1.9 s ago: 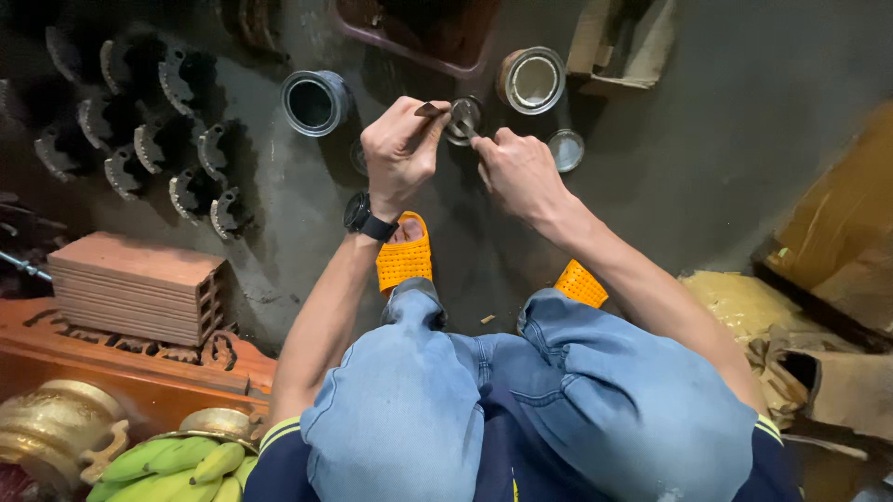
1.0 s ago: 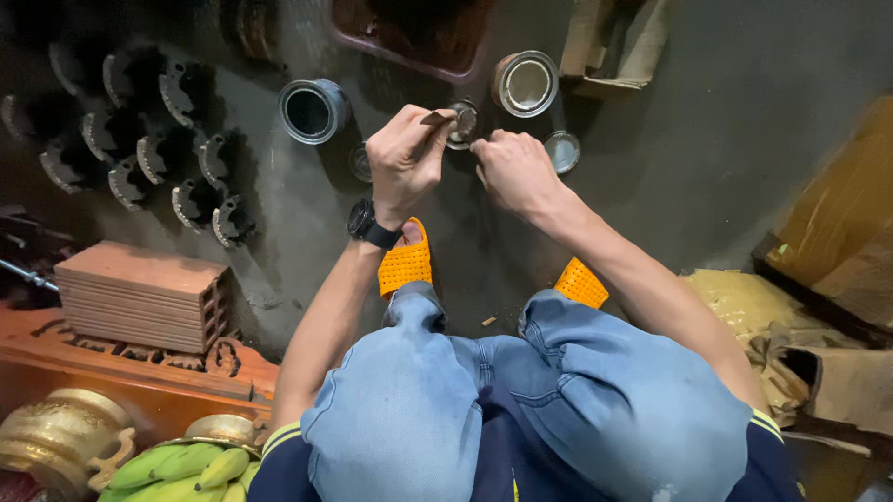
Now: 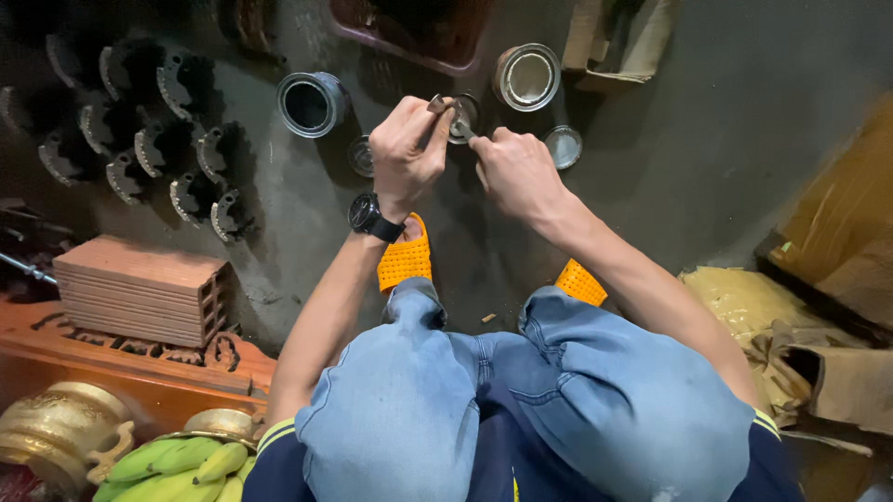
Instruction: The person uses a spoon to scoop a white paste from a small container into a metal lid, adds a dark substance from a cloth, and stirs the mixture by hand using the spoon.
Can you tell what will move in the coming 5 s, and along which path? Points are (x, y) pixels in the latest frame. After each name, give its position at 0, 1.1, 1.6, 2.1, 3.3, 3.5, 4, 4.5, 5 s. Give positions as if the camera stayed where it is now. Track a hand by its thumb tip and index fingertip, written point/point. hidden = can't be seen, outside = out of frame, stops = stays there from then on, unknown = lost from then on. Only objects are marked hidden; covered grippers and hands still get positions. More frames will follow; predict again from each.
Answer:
metal spoon: (444, 107) (430, 113) (425, 107) (420, 99) (441, 93) (442, 92) (442, 93) (438, 100) (423, 104)
left hand: (448, 108)/(454, 105) (433, 115)/(439, 108) (430, 108)/(434, 103) (426, 96)/(429, 93) (449, 95)/(454, 95) (449, 92)/(456, 93) (447, 96)/(447, 114) (444, 97)/(449, 95) (427, 101)/(430, 93)
right hand: (484, 159)/(485, 155) (488, 152)/(477, 136) (490, 158)/(485, 150) (497, 159)/(488, 144) (487, 151)/(480, 138) (496, 152)/(490, 144) (498, 152)/(498, 151) (500, 155)/(492, 147) (494, 149)/(485, 136)

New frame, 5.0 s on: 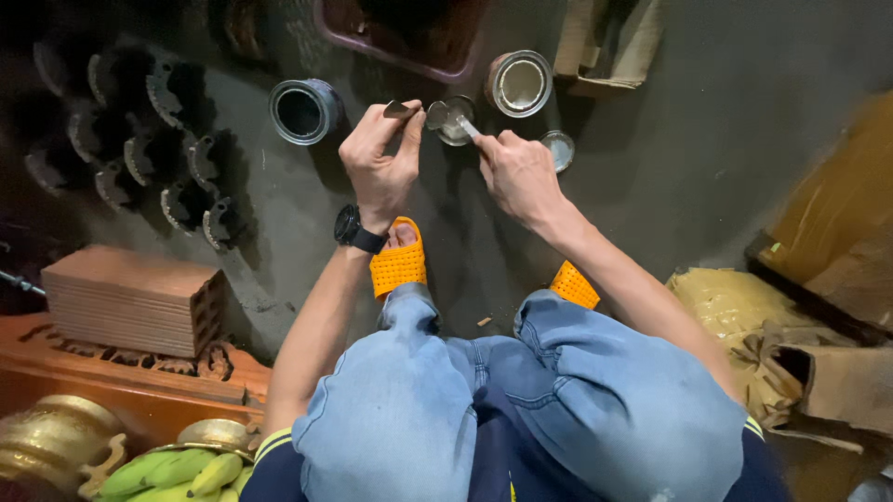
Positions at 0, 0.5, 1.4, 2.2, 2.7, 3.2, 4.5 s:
metal spoon: (417, 112) (430, 114) (434, 113) (433, 109) (429, 101) stops
left hand: (420, 109)/(424, 101) (430, 114)/(435, 113) (437, 114)/(441, 112) (442, 112)/(445, 109) (434, 101)/(439, 101) (442, 99)/(440, 116) (438, 100)/(440, 99)
right hand: (488, 154)/(478, 141) (488, 157)/(480, 145) (481, 155)/(476, 146) (488, 163)/(492, 162) (488, 161)/(491, 162) (483, 148)/(487, 150) (482, 160)/(482, 153)

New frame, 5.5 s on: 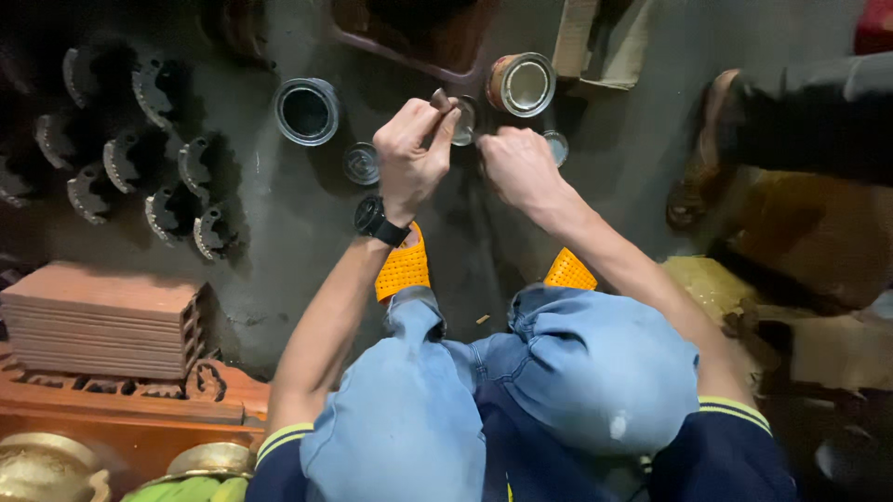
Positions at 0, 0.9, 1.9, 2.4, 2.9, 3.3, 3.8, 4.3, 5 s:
metal spoon: (445, 105) (428, 120) (418, 154) (418, 147) (410, 141) (409, 152) (418, 154) (406, 153) (419, 152)
thin flat metal spatula: (474, 137) (518, 147) (506, 133) (489, 140) (477, 133) (479, 143) (486, 139) stops
left hand: (452, 109)/(457, 110) (417, 133)/(422, 129) (381, 163)/(384, 157) (383, 158)/(387, 152) (372, 154)/(377, 146) (373, 165)/(379, 157) (384, 165)/(390, 159) (371, 167)/(376, 159) (385, 165)/(391, 159)
right hand: (491, 159)/(495, 159) (534, 171)/(530, 154) (519, 150)/(516, 147) (501, 149)/(498, 148) (488, 141)/(488, 140) (491, 157)/(491, 152) (497, 152)/(489, 146) (495, 160)/(489, 149) (500, 158)/(491, 148)

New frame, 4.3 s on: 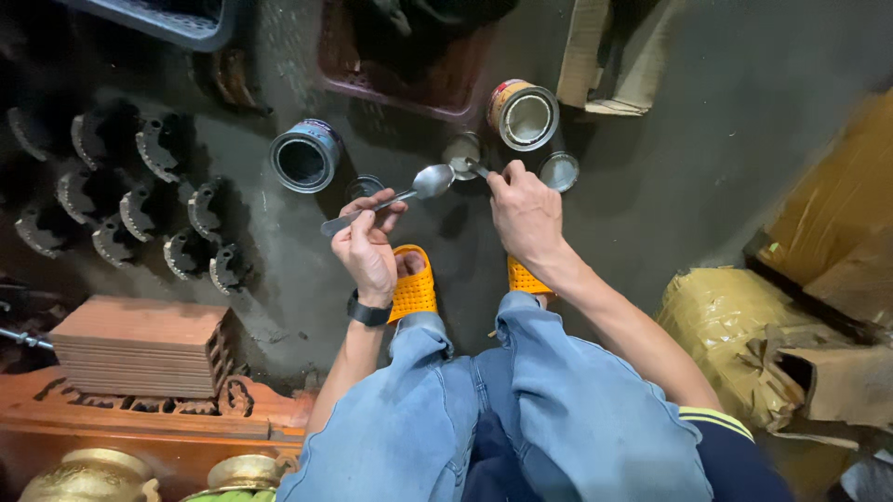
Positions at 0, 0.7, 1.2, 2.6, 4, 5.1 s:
thin flat metal spatula: (480, 170) (485, 173) (466, 189) (492, 167) (501, 164) (525, 168)
right hand: (499, 192)/(492, 182) (503, 196)/(492, 186) (486, 207)/(478, 196) (513, 186)/(503, 176) (522, 185)/(513, 178) (538, 190)/(531, 179)

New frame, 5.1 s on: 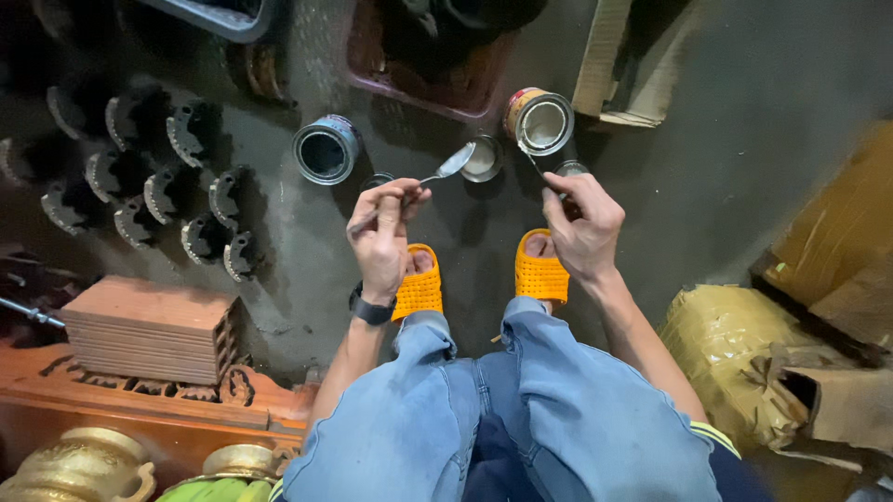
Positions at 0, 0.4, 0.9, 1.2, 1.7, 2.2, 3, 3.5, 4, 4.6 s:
metal spoon: (427, 179) (438, 194) (431, 189) (453, 191) (456, 192) (437, 191) (429, 190) (399, 139) (431, 167) (450, 186)
thin flat metal spatula: (537, 167) (504, 189) (547, 169) (492, 184) (515, 177) (522, 169) (545, 160) (565, 172) (595, 257) (490, 251)
left hand: (388, 198)/(403, 190) (416, 217)/(425, 206) (416, 232)/(434, 222) (441, 241)/(463, 230) (444, 252)/(465, 239) (415, 222)/(432, 209) (412, 207)/(402, 183) (394, 125)/(415, 130) (421, 74)/(435, 120) (445, 89)/(448, 128)
right hand: (549, 190)/(543, 177) (524, 207)/(515, 198) (558, 186)/(549, 174) (506, 201)/(496, 192) (528, 197)/(519, 188) (539, 190)/(532, 178) (551, 190)/(548, 174) (591, 173)/(584, 168) (553, 263)/(544, 234) (490, 257)/(490, 246)

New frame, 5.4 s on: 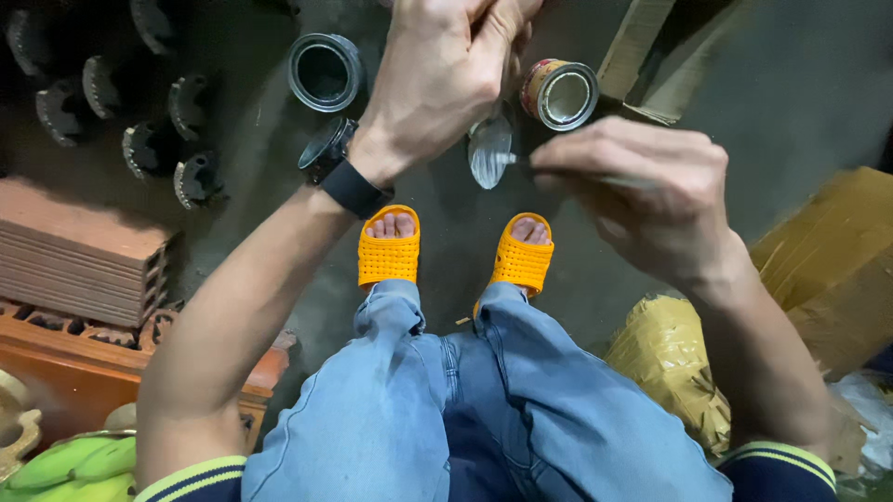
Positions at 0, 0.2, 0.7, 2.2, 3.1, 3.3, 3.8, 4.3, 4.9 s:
metal spoon: (494, 119) (495, 122) (504, 112) (449, 136) (392, 107) (396, 117) (598, 140) (651, 40) outside
thin flat metal spatula: (565, 170) (543, 203) (530, 175) (594, 159) (519, 145) (500, 152) (500, 159) (499, 167) (499, 167)
left hand: outside/(508, 48) outside/(506, 52) outside/(514, 50) (410, 104)/(416, 88) (322, 100)/(327, 86) (301, 120)/(337, 113) (574, 240)/(613, 223) outside outside
right hand: (536, 167)/(537, 164) (527, 212)/(514, 201) (537, 181)/(540, 170) (616, 164)/(596, 149) (533, 171)/(527, 156) (503, 150)/(493, 134) (577, 161)/(551, 146) (647, 68)/(632, 47) outside

